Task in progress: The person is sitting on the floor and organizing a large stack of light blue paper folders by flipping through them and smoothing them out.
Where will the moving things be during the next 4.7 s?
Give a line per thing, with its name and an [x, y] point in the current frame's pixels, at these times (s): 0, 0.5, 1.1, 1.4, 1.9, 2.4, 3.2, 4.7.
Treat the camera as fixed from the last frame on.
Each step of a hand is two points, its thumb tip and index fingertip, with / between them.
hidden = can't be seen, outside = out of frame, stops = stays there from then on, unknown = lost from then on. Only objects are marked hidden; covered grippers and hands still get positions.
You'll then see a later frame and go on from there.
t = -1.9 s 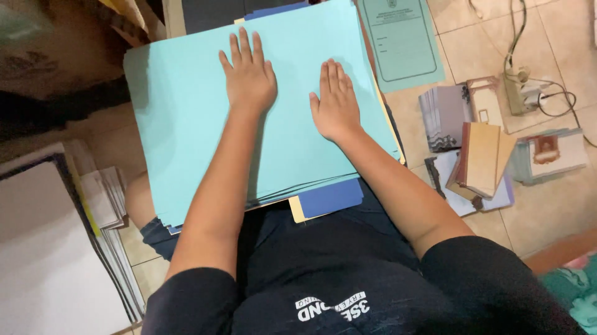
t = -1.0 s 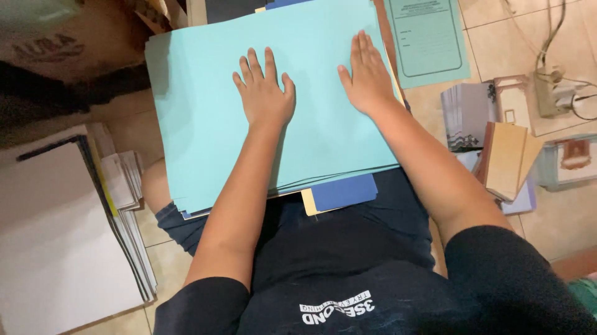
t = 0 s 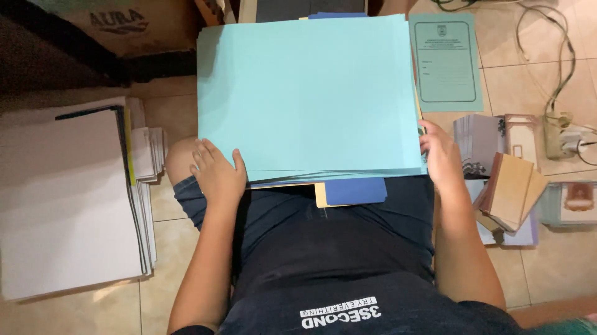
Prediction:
light blue paper folder with printed cover: [446, 62] [446, 62] [450, 71] [451, 66] [496, 26] [340, 81] [356, 89] [307, 91]
left hand: [234, 151]/[205, 141] [224, 124]/[196, 115] [310, 117]/[303, 92] [311, 115]/[305, 90] [312, 116]/[306, 93] [310, 118]/[302, 94] [312, 131]/[306, 98] [178, 91]/[179, 56]
right hand: [429, 128]/[421, 121] [408, 135]/[420, 114] [422, 105]/[435, 97] [427, 102]/[426, 99] [519, 34]/[509, 38] [389, 129]/[407, 105] [399, 148]/[414, 121] [305, 139]/[307, 103]

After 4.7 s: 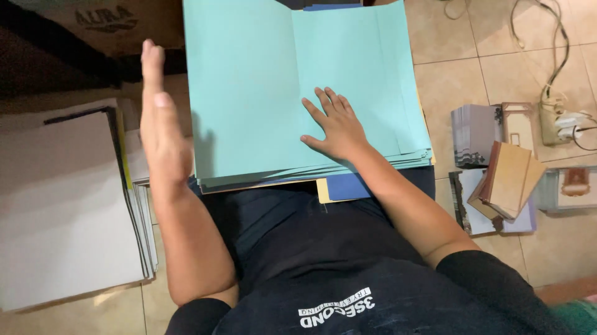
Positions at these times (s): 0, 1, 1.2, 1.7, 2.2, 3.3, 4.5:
left hand: [169, 94]/[168, 57] [303, 88]/[295, 66] [303, 72]/[292, 50] [305, 72]/[295, 50] [309, 71]/[302, 48] [301, 72]/[292, 48] [287, 75]/[292, 55]
right hand: [302, 137]/[302, 100] [315, 118]/[316, 93] [352, 121]/[358, 97] [420, 130]/[414, 100] [374, 125]/[390, 96] [351, 78]/[367, 51] [293, 44]/[289, 20]

